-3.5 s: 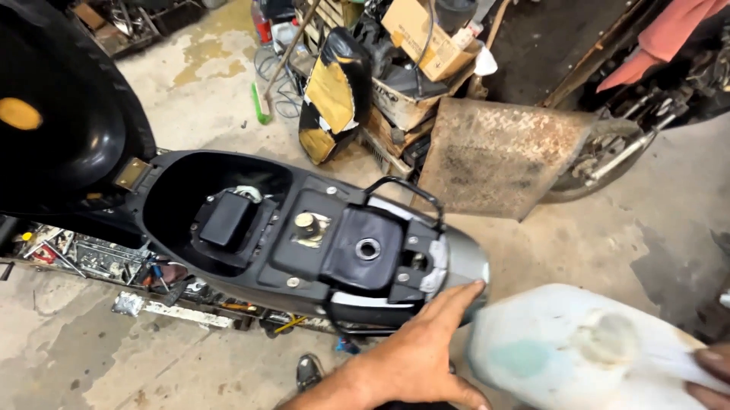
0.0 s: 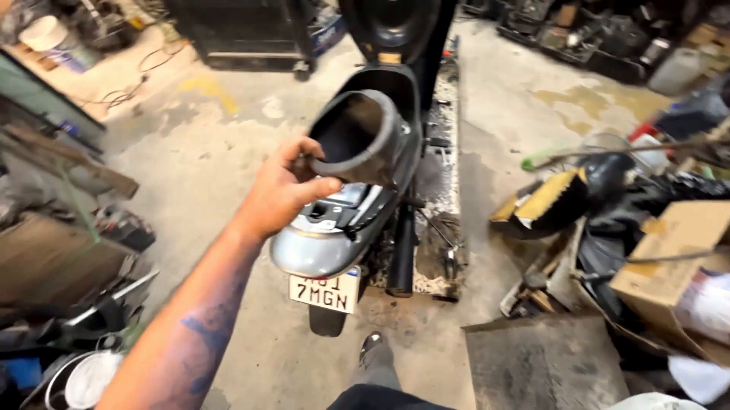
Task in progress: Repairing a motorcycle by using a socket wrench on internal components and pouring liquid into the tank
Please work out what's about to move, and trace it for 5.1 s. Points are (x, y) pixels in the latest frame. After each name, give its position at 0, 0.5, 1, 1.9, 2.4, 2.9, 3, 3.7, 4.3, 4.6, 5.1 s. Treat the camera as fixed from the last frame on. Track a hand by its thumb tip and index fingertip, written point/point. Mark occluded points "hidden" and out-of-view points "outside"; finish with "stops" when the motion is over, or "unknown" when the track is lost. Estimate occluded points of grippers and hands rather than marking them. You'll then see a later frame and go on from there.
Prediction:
black plastic funnel: (354, 139) (296, 149) (305, 149) (313, 153) stops
white translucent plastic jug: hidden hidden (435, 210) (393, 131) (392, 120) (387, 117) stops
left hand: (343, 188)/(325, 160) (300, 185)/(282, 165) (299, 185)/(290, 161) (309, 189)/(298, 169) stops

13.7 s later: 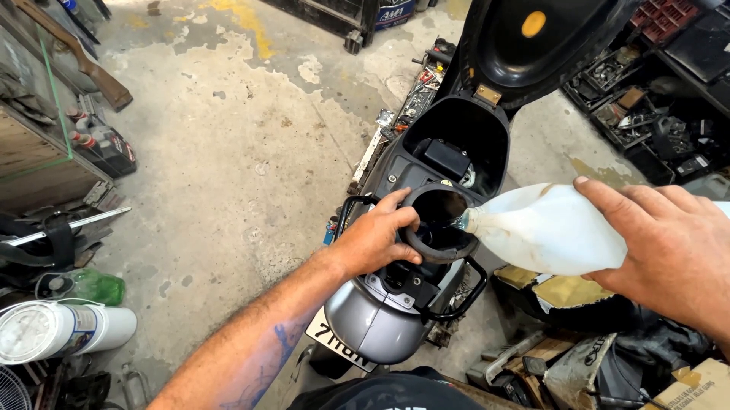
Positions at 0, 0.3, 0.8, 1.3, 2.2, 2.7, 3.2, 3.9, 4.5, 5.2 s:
white translucent plastic jug: (577, 229) (577, 228) (577, 227) (576, 226) (575, 225) (574, 225) (573, 224) (572, 223) (568, 220) (562, 216)
right hand: (593, 269)/(587, 180) (594, 267)/(587, 179) (590, 266)/(586, 178) (590, 263)/(584, 177) (596, 270)/(584, 175) (592, 270)/(582, 174) (591, 265)/(580, 174) (585, 266)/(576, 172) (583, 266)/(571, 169) (584, 268)/(560, 162)

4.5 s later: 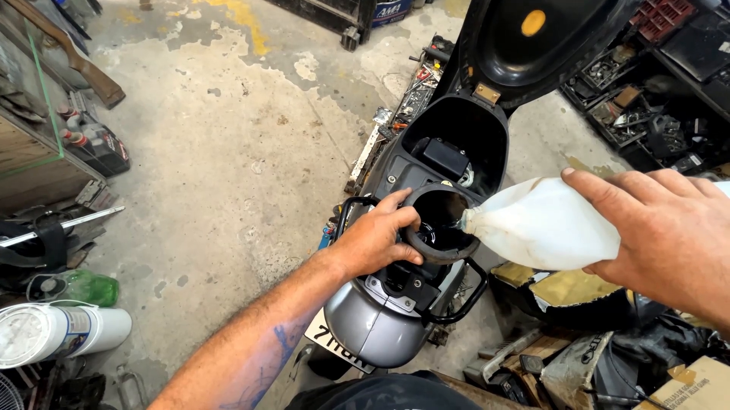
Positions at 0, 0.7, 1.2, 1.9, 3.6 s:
white translucent plastic jug: (570, 223) (565, 219) (561, 215) (546, 209) (570, 268)
right hand: (585, 269)/(574, 171) (586, 272)/(563, 164) (588, 269)/(554, 158) (573, 258)/(526, 150) (559, 308)/(625, 206)

